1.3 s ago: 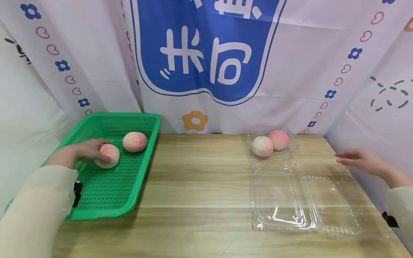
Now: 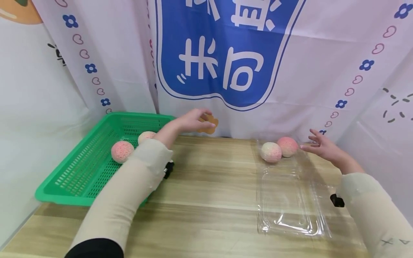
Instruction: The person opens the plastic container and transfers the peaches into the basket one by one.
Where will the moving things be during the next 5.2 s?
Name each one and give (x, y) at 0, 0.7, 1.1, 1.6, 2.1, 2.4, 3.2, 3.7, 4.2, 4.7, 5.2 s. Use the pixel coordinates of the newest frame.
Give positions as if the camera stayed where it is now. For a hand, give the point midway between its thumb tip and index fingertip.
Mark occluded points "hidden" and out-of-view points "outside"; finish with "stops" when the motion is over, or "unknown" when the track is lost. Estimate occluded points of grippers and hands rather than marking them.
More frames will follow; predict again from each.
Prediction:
small clear plastic clamshell container: (279, 150) (279, 150) (279, 150) (279, 150) (279, 150) (278, 149) (271, 143) (263, 135) (247, 133) (235, 141) (229, 155)
cream and pink peach: (271, 153) (271, 153) (271, 153) (271, 153) (271, 152) (270, 152) (262, 148) (254, 140) (237, 138) (225, 147) (219, 159)
deep pink peach: (287, 147) (287, 147) (287, 147) (287, 147) (287, 147) (286, 146) (279, 141) (273, 133) (257, 129) (245, 137) (239, 151)
left hand: (208, 121) (235, 139) (244, 145) (254, 149) (255, 150) (254, 149) (245, 146) (236, 139) (220, 138) (206, 148) (200, 159)
right hand: (299, 137) (291, 144) (289, 147) (289, 147) (288, 147) (287, 146) (281, 141) (275, 133) (259, 130) (246, 138) (242, 152)

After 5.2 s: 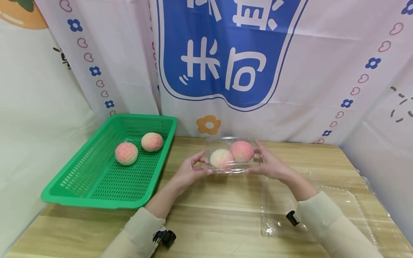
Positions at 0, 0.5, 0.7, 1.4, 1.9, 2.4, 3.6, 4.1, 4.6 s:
small clear plastic clamshell container: (232, 156) (227, 166) stops
cream and pink peach: (221, 160) (217, 171) (217, 173) stops
deep pink peach: (242, 152) (237, 163) stops
left hand: (203, 160) (199, 170) (198, 173) (196, 177) (198, 179) stops
right hand: (245, 153) (240, 164) (239, 167) (221, 166) (205, 176) (205, 175) (224, 173) (237, 172) (240, 171)

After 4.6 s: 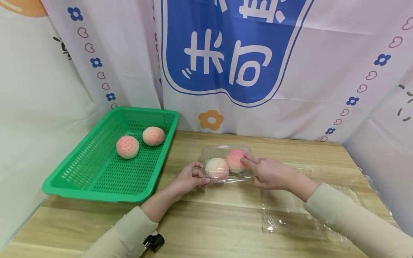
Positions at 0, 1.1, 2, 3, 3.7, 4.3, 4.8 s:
small clear plastic clamshell container: (226, 164) (226, 162) (227, 159) (228, 154) stops
right hand: (242, 167) (243, 168) (247, 145) (246, 120) (245, 126) (250, 136) (245, 149)

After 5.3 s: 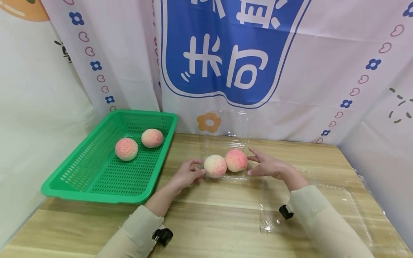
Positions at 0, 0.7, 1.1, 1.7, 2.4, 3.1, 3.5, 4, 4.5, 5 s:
cream and pink peach: (215, 166) (215, 166) (215, 166) (216, 166) (218, 166) (218, 164) (219, 162) (223, 156) (213, 151) (179, 143)
left hand: (198, 166) (197, 157) (211, 157) (214, 160) (216, 166) (216, 162) (216, 159) (219, 153) (209, 148) (176, 139)

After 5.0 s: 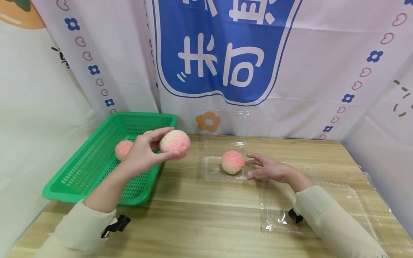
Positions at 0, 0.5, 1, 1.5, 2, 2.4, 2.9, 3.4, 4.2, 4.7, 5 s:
cream and pink peach: (175, 144) (158, 139) (149, 141) (147, 147) (149, 154) stops
left hand: (172, 140) (156, 136) (146, 138) (147, 144) (151, 150) (152, 153) (152, 152) (148, 147) (202, 135) (222, 145) (229, 152)

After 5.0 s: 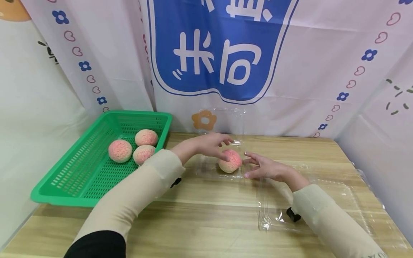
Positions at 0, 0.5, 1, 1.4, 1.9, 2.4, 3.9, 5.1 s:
deep pink peach: (230, 161) (230, 162) (231, 162) (232, 163) (230, 159) (228, 150) (165, 133) (120, 152)
left hand: (226, 150) (226, 157) (226, 164) (226, 167) (224, 162) (223, 152) (161, 135) (115, 152)

